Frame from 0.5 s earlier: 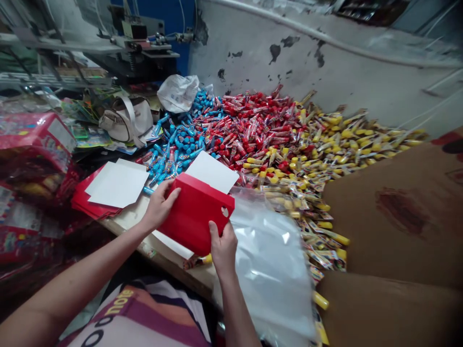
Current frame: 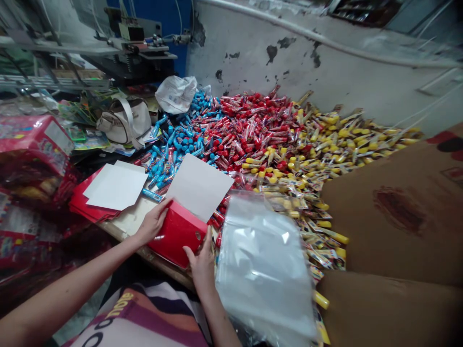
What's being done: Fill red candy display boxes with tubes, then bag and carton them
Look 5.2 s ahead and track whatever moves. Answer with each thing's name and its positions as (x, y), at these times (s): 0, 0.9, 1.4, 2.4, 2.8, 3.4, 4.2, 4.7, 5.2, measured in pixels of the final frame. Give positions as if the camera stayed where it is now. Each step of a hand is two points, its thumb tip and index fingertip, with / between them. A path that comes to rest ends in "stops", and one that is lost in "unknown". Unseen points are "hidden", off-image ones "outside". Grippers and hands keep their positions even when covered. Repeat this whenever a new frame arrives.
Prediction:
red liner sheet: (179, 235) (175, 243) (174, 243) (180, 234) (183, 235) (171, 238) stops
blue candy tube: hidden hidden hidden hidden hidden (160, 179) (173, 216) (175, 212) (172, 210)
blue candy tube: (153, 196) (153, 196) (153, 196) (153, 196) (153, 196) (154, 198) (156, 223) (155, 221) (166, 231)
left hand: (167, 209)/(171, 199) (172, 215)/(171, 214) (176, 219)/(172, 216) (188, 247)/(188, 226) (186, 240)/(190, 232) (148, 203)/(156, 203) (159, 229)/(159, 224) (157, 227)/(154, 221) (164, 236)/(165, 237)
right hand: (188, 244)/(205, 228) (197, 230)/(195, 228) (199, 227)/(198, 228) (193, 237)/(194, 231) (205, 240)/(199, 229) (159, 182)/(157, 183) (176, 219)/(173, 208) (174, 219)/(168, 209) (167, 253)/(159, 236)

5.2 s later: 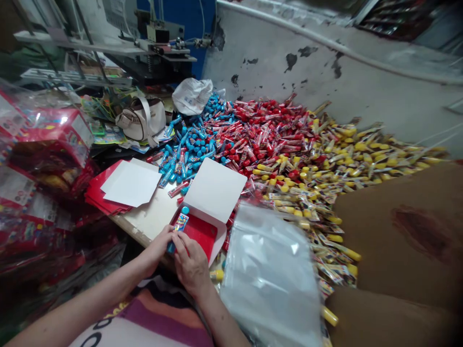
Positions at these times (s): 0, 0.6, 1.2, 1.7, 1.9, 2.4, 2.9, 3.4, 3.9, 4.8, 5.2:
blue candy tube: (178, 229) (202, 217) (191, 216) (192, 212) stops
blue candy tube: hidden hidden hidden (175, 182) (173, 205) (190, 226) (182, 217) (178, 216) (185, 218) stops
blue candy tube: hidden hidden hidden (171, 186) (169, 204) (149, 217) (148, 215) (158, 219) (178, 242) (195, 223) (192, 225)
blue candy tube: hidden hidden hidden (168, 189) (165, 210) (151, 228) (151, 226) (162, 228) (169, 265) (171, 217) (174, 216)
left hand: (178, 234)/(178, 235) (174, 190)/(174, 190) (186, 180)/(178, 173) (178, 195)/(172, 186) (176, 219)/(167, 201) (156, 217)/(156, 215) (156, 214)/(156, 213) (163, 217)/(165, 215) (176, 232)/(186, 240) (174, 221)/(172, 212) (178, 221)/(174, 213)
right hand: (179, 252)/(173, 234) (202, 217)/(207, 215) (188, 218)/(190, 208) (190, 218)/(193, 206) (167, 215)/(170, 208) (198, 232)/(196, 223) (178, 221)/(177, 224) (179, 223)/(174, 220) (169, 263)/(172, 238) (190, 222)/(194, 222) (188, 227)/(192, 225)

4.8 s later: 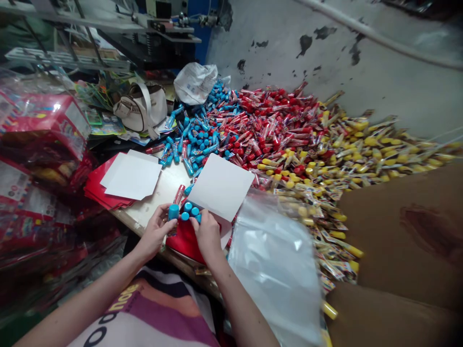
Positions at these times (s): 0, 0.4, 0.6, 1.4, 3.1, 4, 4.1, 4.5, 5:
blue candy tube: (174, 213) (177, 212) (179, 214) (182, 225) (184, 222) stops
blue candy tube: hidden hidden hidden hidden (181, 174) (186, 234) (187, 245) (196, 234) (191, 230)
blue candy tube: hidden hidden hidden hidden hidden (175, 240) (173, 249) (153, 242) (160, 240)
left hand: (177, 218)/(175, 208) (181, 218)/(177, 209) (180, 220)/(181, 211) (180, 225)/(188, 227) (183, 182)/(184, 171) (185, 251)/(191, 221) (184, 257)/(189, 228) (156, 218)/(156, 210) (160, 220)/(159, 209)
right hand: (193, 218)/(197, 217) (190, 223)/(195, 221) (188, 224)/(192, 221) (200, 229)/(198, 219) (218, 239)/(234, 230) (186, 236)/(186, 224) (189, 246)/(190, 233) (198, 238)/(201, 229) (190, 233)/(189, 220)

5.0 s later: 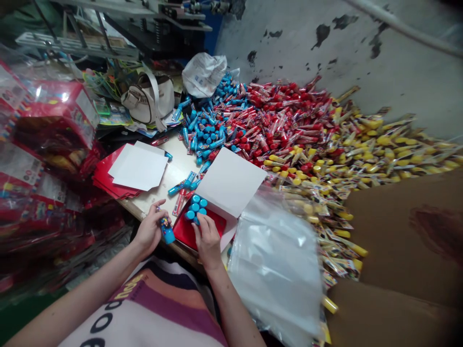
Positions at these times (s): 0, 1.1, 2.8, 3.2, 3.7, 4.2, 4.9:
blue candy tube: (166, 229) (191, 227) (185, 223) stops
blue candy tube: (176, 190) (176, 190) (181, 172) (204, 189) (205, 222) (185, 236) (188, 244)
blue candy tube: hidden hidden hidden (198, 195) (210, 226) (200, 230) (185, 236)
blue candy tube: hidden hidden hidden (177, 187) (176, 184) (164, 193) (174, 229)
left hand: (167, 210)/(165, 200) (177, 227)/(178, 217) (177, 180)/(179, 175) (182, 208)/(189, 194) (179, 189)/(176, 178) (166, 199)/(158, 185) (186, 245)/(188, 226)
right hand: (195, 224)/(195, 211) (195, 234)/(190, 226) (197, 217)/(191, 208) (188, 203)/(189, 193) (219, 235)/(215, 224) (182, 236)/(182, 233) (187, 251)/(192, 238)

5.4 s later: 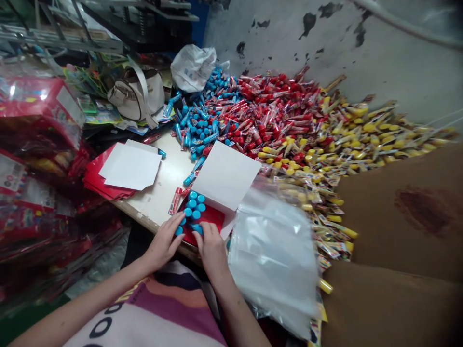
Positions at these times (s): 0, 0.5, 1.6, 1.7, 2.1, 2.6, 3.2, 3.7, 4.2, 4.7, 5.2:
display box with white lid: (213, 200) (213, 200) (213, 200) (213, 200) (213, 200) (213, 200) (213, 200) (213, 200) (209, 199) (203, 195) (203, 195)
blue candy tube: (197, 228) (191, 223) (205, 235) (206, 237) (178, 211) stops
blue candy tube: hidden hidden hidden hidden (197, 239) (187, 234) (187, 231) (181, 215) stops
blue candy tube: (179, 230) (179, 229) hidden hidden (180, 233) (178, 230) (177, 227) (179, 209) stops
red candy tube: hidden hidden hidden hidden hidden hidden hidden hidden hidden (236, 193) (246, 189)
red candy tube: (176, 200) (176, 200) (176, 200) (176, 200) (176, 200) (176, 200) (176, 200) (176, 200) (172, 197) (168, 193) (162, 187)
red candy tube: hidden hidden hidden hidden hidden (187, 191) (187, 191) (187, 191) (184, 181) (180, 169) (176, 153)
left hand: (182, 232)/(188, 213) (178, 186)/(180, 178) (211, 228)/(206, 225) (210, 224)/(206, 221) (183, 222)/(186, 207) (182, 220)/(187, 208) (182, 218)/(186, 207) (176, 203)/(178, 194) (183, 188)/(187, 185) unknown
right hand: (197, 231)/(196, 227) (190, 231)/(191, 217) (195, 238)/(193, 209) (204, 238)/(206, 213) (190, 235)/(195, 225) (184, 233)/(189, 227) (185, 232)/(193, 226) (197, 237)/(198, 225) (223, 212)/(229, 206) (230, 198)/(231, 189) (244, 188)/(243, 186)

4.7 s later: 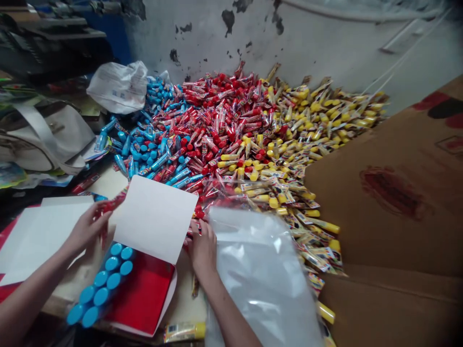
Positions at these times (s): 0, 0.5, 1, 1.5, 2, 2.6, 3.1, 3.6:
red candy tube: (197, 227) (204, 222) (174, 282) (138, 262) (135, 261) (127, 271) (127, 271) hidden
red candy tube: (85, 278) (58, 289) (85, 294) (83, 298) (75, 306) (65, 326) (91, 296) (116, 291)
red candy tube: (97, 239) (69, 230) (94, 253) (85, 257) (74, 254) (147, 294) (138, 274) (129, 295)
right hand: (191, 235)/(191, 224) (199, 223)/(201, 218) (182, 287)/(184, 277) (136, 270)/(139, 265) (134, 270)/(135, 263) (144, 284)/(153, 261) (145, 270)/(150, 266) (129, 302)/(124, 270)

